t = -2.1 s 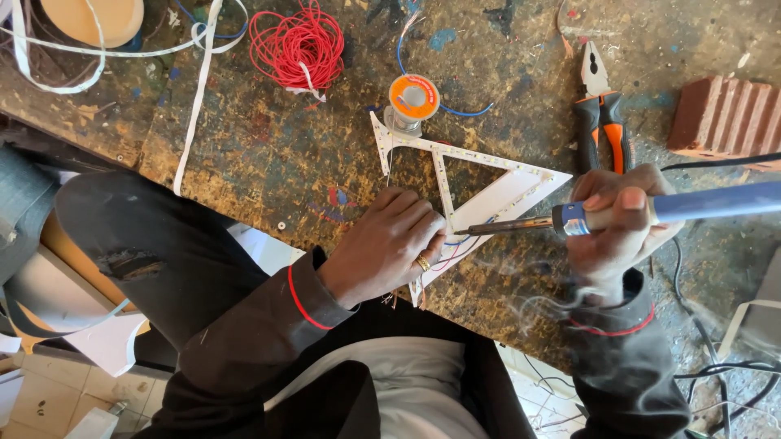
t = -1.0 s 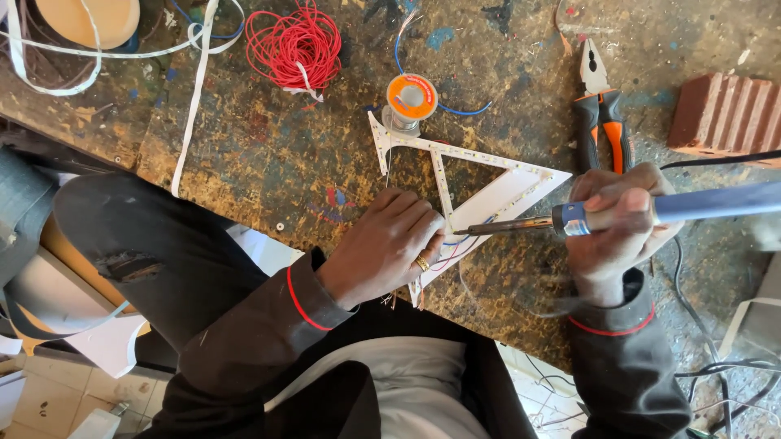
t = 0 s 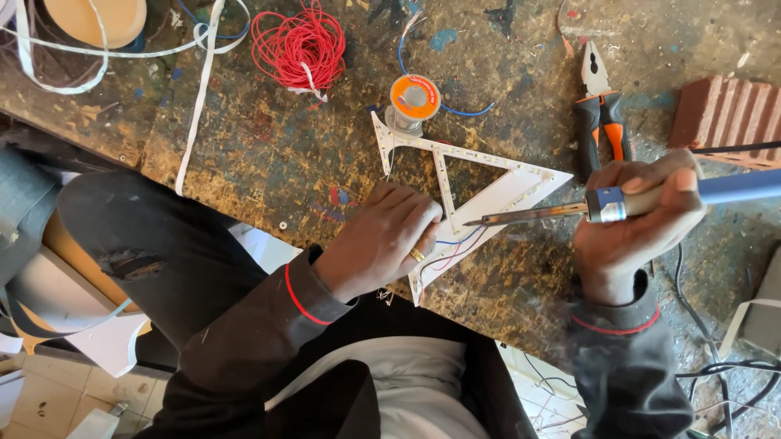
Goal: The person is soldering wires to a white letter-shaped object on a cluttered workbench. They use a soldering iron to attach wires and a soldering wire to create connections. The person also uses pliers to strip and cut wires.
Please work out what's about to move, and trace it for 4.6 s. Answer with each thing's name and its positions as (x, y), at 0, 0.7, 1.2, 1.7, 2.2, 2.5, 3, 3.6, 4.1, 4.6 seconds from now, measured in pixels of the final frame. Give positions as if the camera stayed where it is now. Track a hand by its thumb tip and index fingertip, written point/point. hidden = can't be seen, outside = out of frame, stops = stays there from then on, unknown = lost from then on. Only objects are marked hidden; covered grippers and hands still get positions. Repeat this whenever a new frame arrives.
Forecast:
blue-handled soldering iron: (641, 200) (667, 194) (678, 185) (663, 176) (652, 175) (664, 171) (665, 178) (663, 179) (662, 181) (660, 187)
white letter A with LED strips: (471, 201) (471, 201) (471, 201) (471, 201) (455, 204) (458, 196) stops
thin blue and red lead wires: (449, 250) (429, 261) (429, 261) (434, 258) (437, 246) (437, 238) (446, 247) (440, 247) (435, 247) (441, 235)
left hand: (422, 227)/(423, 234) (419, 208)/(415, 202) (405, 205)/(410, 198) (421, 290)/(420, 262) (416, 261)/(404, 249) (407, 261)/(411, 253) (422, 265)/(423, 266) (396, 273)/(411, 252) (387, 272)/(404, 253) (397, 236)/(415, 217)
right hand: (691, 187)/(638, 198) (704, 157)/(671, 181) (717, 157)/(675, 181) (704, 148)/(656, 171) (687, 147)/(648, 170) (686, 150)/(656, 175) (693, 151)/(663, 177) (692, 152)/(656, 178) (687, 155)/(655, 182) (694, 159)/(659, 182)

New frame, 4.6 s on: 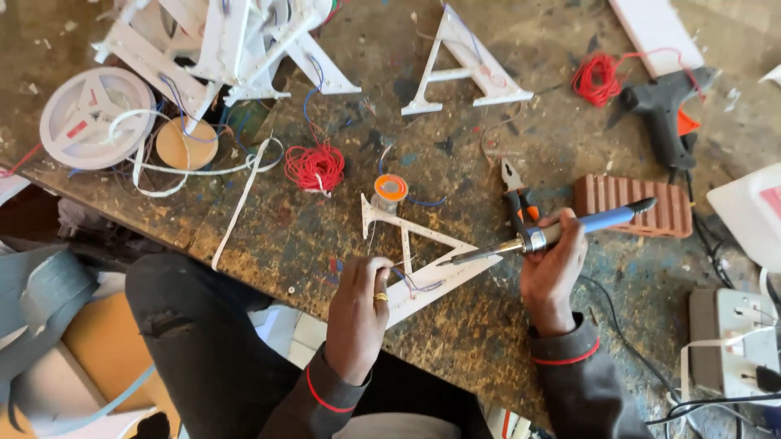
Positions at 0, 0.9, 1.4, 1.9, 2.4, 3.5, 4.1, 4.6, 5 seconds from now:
blue-handled soldering iron: (552, 234) (558, 232) (556, 233) (557, 232) (556, 233) (662, 276) (659, 265) stops
thin blue and red lead wires: (411, 283) (415, 283) (402, 282) (405, 282) (400, 281) (408, 287) (410, 312) (397, 302) (403, 304)
left hand: (378, 283)/(389, 265) (402, 274)/(403, 275) (397, 303)/(369, 254) (408, 297)/(381, 251) (360, 295)/(376, 263) (377, 281)/(377, 277) (393, 329)/(398, 323) (389, 330)/(390, 324) (404, 309)/(396, 300)
right hand: (566, 214)/(549, 231) (579, 212)/(559, 229) (576, 213)/(556, 229) (574, 214)/(555, 229) (575, 214)/(553, 230) (688, 293)/(660, 282) (545, 287)/(540, 289) (398, 297)/(401, 298) (396, 288)/(407, 295)

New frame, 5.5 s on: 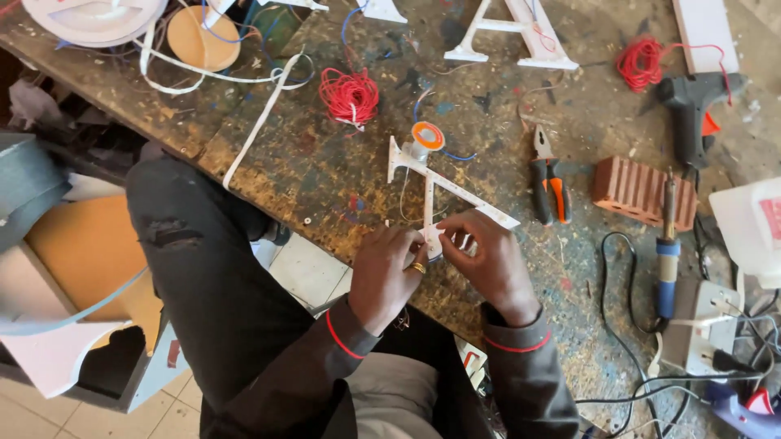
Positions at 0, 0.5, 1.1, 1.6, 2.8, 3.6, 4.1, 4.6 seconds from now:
left hand: (426, 247)/(421, 244) (424, 247)/(422, 245) (428, 247)/(425, 240) (427, 242)/(427, 241) (399, 262)/(413, 254) (383, 237)/(385, 224) (399, 231)/(398, 216) (397, 249)/(386, 226)
right hand: (440, 233)/(438, 226) (429, 235)/(425, 233) (435, 240)/(436, 245) (437, 236)/(436, 236) (556, 210)/(554, 216) (570, 206)/(561, 231) (523, 194)/(522, 208) (446, 172)/(451, 179)

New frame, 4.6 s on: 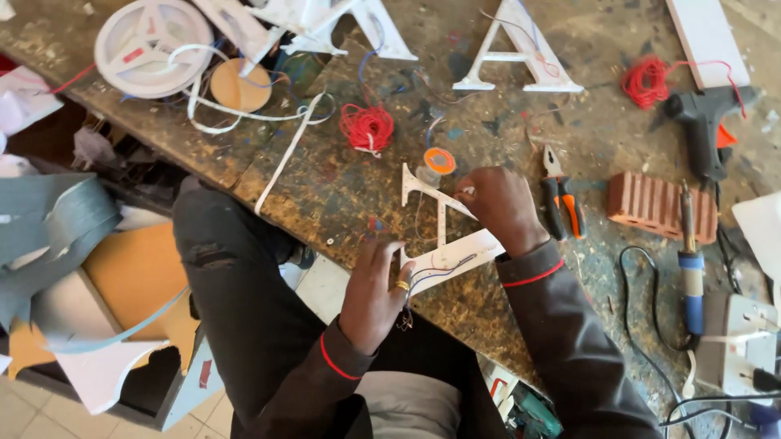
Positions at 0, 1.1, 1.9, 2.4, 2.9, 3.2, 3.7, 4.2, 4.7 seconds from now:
blue-handled soldering iron: (691, 266) (691, 266) (686, 274) (692, 270) (621, 217) (569, 223) (558, 228) (557, 232) (555, 235)
thin blue and red lead wires: (432, 273) (432, 273) (432, 273) (432, 273) (432, 273) (454, 252) stops
left hand: (413, 263)/(402, 242) (448, 218)/(450, 215) (439, 236)/(442, 230) (427, 260)/(434, 248) (443, 256)/(438, 255) stops
right hand: (458, 191)/(463, 198) (455, 216)/(458, 207) (712, 302)/(691, 290) (714, 286)/(694, 283) (650, 206)/(622, 217) (580, 205)/(562, 223) (562, 214)/(551, 237) (563, 219)/(553, 242) (560, 221)/(549, 240)

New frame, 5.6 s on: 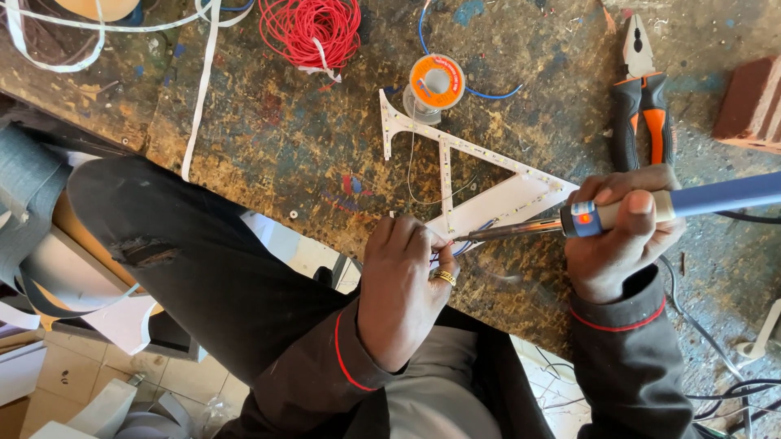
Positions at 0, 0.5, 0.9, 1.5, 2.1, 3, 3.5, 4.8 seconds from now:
blue-handled soldering iron: (625, 213) (623, 213) (633, 206) (666, 185) (657, 177) (654, 182) (639, 184) (626, 214)
left hand: (440, 243)/(435, 248) (439, 244)/(435, 248) (438, 246)/(436, 249) (438, 246)/(433, 253) (429, 247)/(438, 221) (441, 262)/(448, 254) (451, 245)/(449, 237) (437, 252)/(435, 249)
right hand: (645, 197)/(614, 219) (641, 198)/(609, 217) (672, 187)/(631, 207) (713, 158)/(658, 178) (707, 147)/(658, 168) (699, 156)/(648, 174) (681, 160)/(636, 178) (657, 200)/(621, 217)

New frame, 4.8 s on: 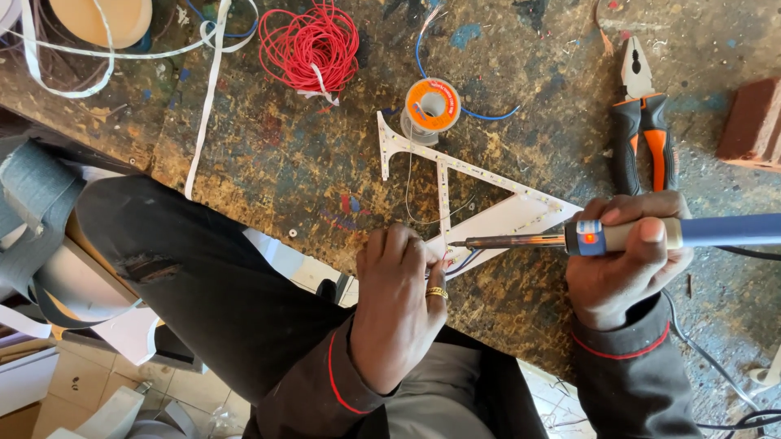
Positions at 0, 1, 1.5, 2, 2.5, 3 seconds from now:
left hand: (433, 271)/(430, 269) (429, 275)/(433, 273) (432, 273)/(435, 270) (428, 281)/(431, 283) stops
right hand: (653, 224)/(618, 239) (641, 227)/(611, 246) (639, 232)/(603, 251) (639, 233)/(605, 250) (653, 229)/(617, 244) (671, 220)/(637, 240)

